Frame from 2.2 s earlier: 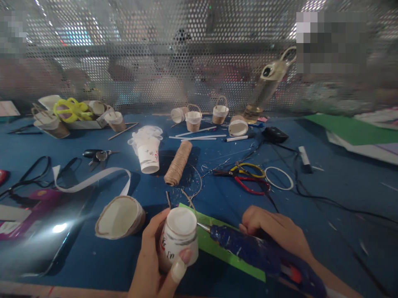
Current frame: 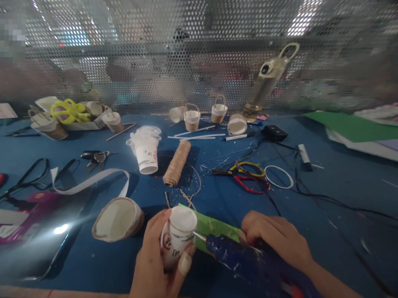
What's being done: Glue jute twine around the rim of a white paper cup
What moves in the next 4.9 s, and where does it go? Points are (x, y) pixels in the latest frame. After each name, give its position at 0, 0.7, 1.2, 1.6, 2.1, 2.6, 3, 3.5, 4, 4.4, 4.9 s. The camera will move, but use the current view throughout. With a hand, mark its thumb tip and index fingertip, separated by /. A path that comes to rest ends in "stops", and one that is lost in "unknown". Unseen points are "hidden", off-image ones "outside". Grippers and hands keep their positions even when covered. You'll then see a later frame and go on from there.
white printed paper cup: (180, 237) (177, 236) (183, 244) (191, 253) (191, 251) (189, 253) (191, 257) (193, 259) (180, 250) (180, 246) (177, 242)
blue hot glue gun: (258, 265) (256, 257) (266, 242) (241, 226) (251, 226) (242, 225) (237, 225) (236, 224) (257, 226) (255, 237) (260, 234)
left hand: (181, 240)/(171, 213) (179, 239)/(167, 212) (185, 242)/(172, 211) (189, 245)/(184, 213) (191, 241)/(183, 216) (186, 243)/(177, 216) (188, 248)/(179, 219) (192, 251)/(183, 221) (168, 233)/(174, 208) (169, 232)/(173, 208) (172, 233)/(170, 203)
right hand: (246, 223)/(256, 251) (244, 222)/(252, 243) (232, 226)/(241, 230) (210, 230)/(215, 229) (216, 229)/(223, 231) (211, 231)/(220, 234) (212, 233)/(219, 237) (212, 234)/(219, 238) (224, 225)/(241, 235) (229, 237)/(242, 243) (234, 229)/(247, 241)

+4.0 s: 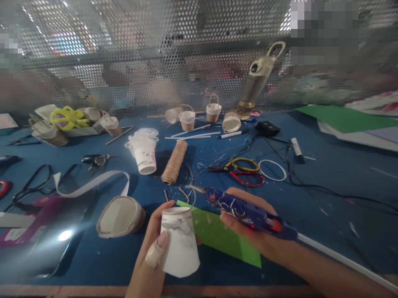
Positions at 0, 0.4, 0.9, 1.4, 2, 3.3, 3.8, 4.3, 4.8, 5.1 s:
white printed paper cup: (179, 241) (179, 237) (176, 234) (174, 232) (177, 233) (179, 231) (177, 231) (173, 233) (165, 233) (169, 234)
blue hot glue gun: (248, 214) (246, 224) (249, 220) (241, 223) (243, 224) (244, 229) (243, 227) (240, 216) (227, 230) (223, 206)
left hand: (167, 225)/(173, 204) (167, 224)/(172, 203) (170, 225)/(168, 199) (165, 225)/(167, 203) (170, 225)/(169, 203) (175, 227)/(166, 204) (173, 227)/(166, 204) (163, 225)/(165, 203) (154, 224)/(158, 204) (158, 227)/(162, 206)
right hand: (217, 215)/(234, 223) (224, 227)/(236, 231) (227, 219)/(241, 229) (228, 225)/(242, 227) (228, 225)/(243, 228) (229, 228)/(248, 229) (228, 224)/(249, 228) (231, 218)/(239, 220) (232, 227)/(227, 221) (233, 208)/(225, 201)

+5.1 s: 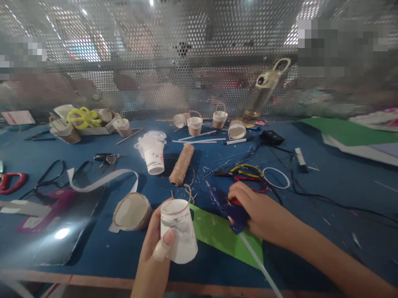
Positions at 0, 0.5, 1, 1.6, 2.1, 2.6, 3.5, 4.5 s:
white printed paper cup: (178, 231) (185, 234) (186, 234) (189, 236) (189, 238) (190, 239) (187, 239) (190, 246)
spool of jute twine: (182, 165) (182, 165) (182, 165) (182, 165) (182, 165) (182, 165) (182, 165) (188, 170)
left hand: (170, 222)/(170, 204) (180, 229)/(177, 205) (182, 229)/(175, 202) (184, 229)/(176, 205) (184, 231)/(176, 207) (186, 231)/(180, 207) (192, 234)/(180, 205) (191, 243)/(184, 211)
right hand: (238, 212)/(230, 204) (227, 201)/(211, 196) (211, 214)/(209, 215) (211, 214)/(214, 220) (207, 215)/(211, 222) (205, 215)/(211, 223) (206, 219)/(207, 223) (219, 205)/(216, 210)

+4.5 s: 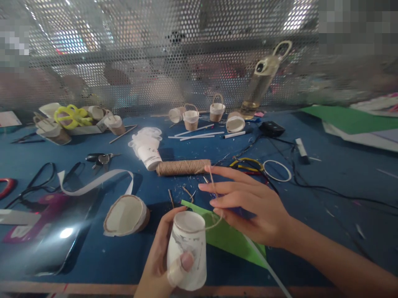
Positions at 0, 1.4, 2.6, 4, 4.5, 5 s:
white printed paper cup: (188, 249) (180, 236) (183, 237) (184, 234) stops
blue hot glue gun: (228, 203) (228, 203) (260, 228) (259, 239) (259, 237) (258, 235)
left hand: (189, 248)/(182, 212) (173, 229)/(175, 206) (179, 230)/(176, 206) (186, 230)/(173, 206) stops
right hand: (217, 205)/(215, 211) (255, 207)/(229, 200) (241, 225)/(258, 224) (242, 219)/(260, 226) (243, 226)/(259, 227) (244, 225)/(262, 227)

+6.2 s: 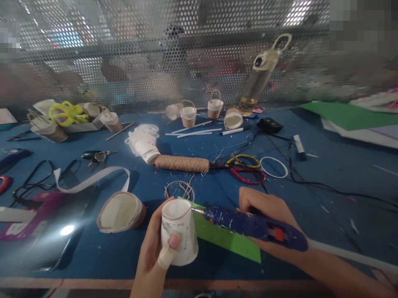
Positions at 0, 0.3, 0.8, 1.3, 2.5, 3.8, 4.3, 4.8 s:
white printed paper cup: (179, 231) (178, 232) (168, 235) (173, 239) (178, 241) (181, 249) (183, 263) (184, 271)
blue hot glue gun: (251, 225) (247, 223) (231, 212) (218, 200) stops
left hand: (172, 225)/(171, 203) (171, 225)/(169, 202) (159, 229)/(160, 203) (164, 233)/(166, 205) (174, 239)/(170, 208) (179, 249)/(178, 211) (174, 265)/(173, 222) (84, 209)/(88, 193)
right hand: (245, 224)/(255, 221) (245, 221)/(253, 218) (238, 211)/(229, 205) (239, 206)/(226, 200) (205, 231)/(213, 237) (202, 228)/(194, 229) (207, 245)/(202, 247) (206, 251)/(204, 253)

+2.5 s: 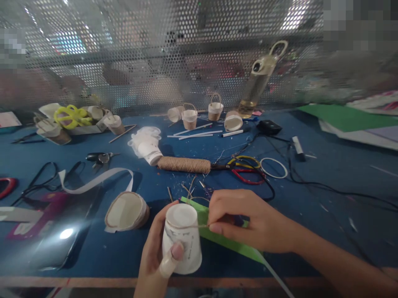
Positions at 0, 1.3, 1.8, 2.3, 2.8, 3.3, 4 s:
white printed paper cup: (182, 238) (185, 245) (189, 258) (189, 266) stops
wide twine-wrapped paper basket: (127, 212) (127, 212) (127, 212) (127, 212) (128, 212) (129, 211) (124, 220)
left hand: (179, 236)/(174, 207) (184, 246)/(182, 210) (180, 260)/(178, 220) (92, 208)/(95, 193) (133, 204)/(138, 192) (136, 198)/(137, 206) (132, 204)/(132, 200)
right hand: (209, 228)/(216, 234) (205, 226)/(198, 227) (211, 241)/(206, 244) (210, 247)/(207, 249) (207, 249)/(206, 254) (208, 252)/(207, 255) (208, 247)/(207, 254)

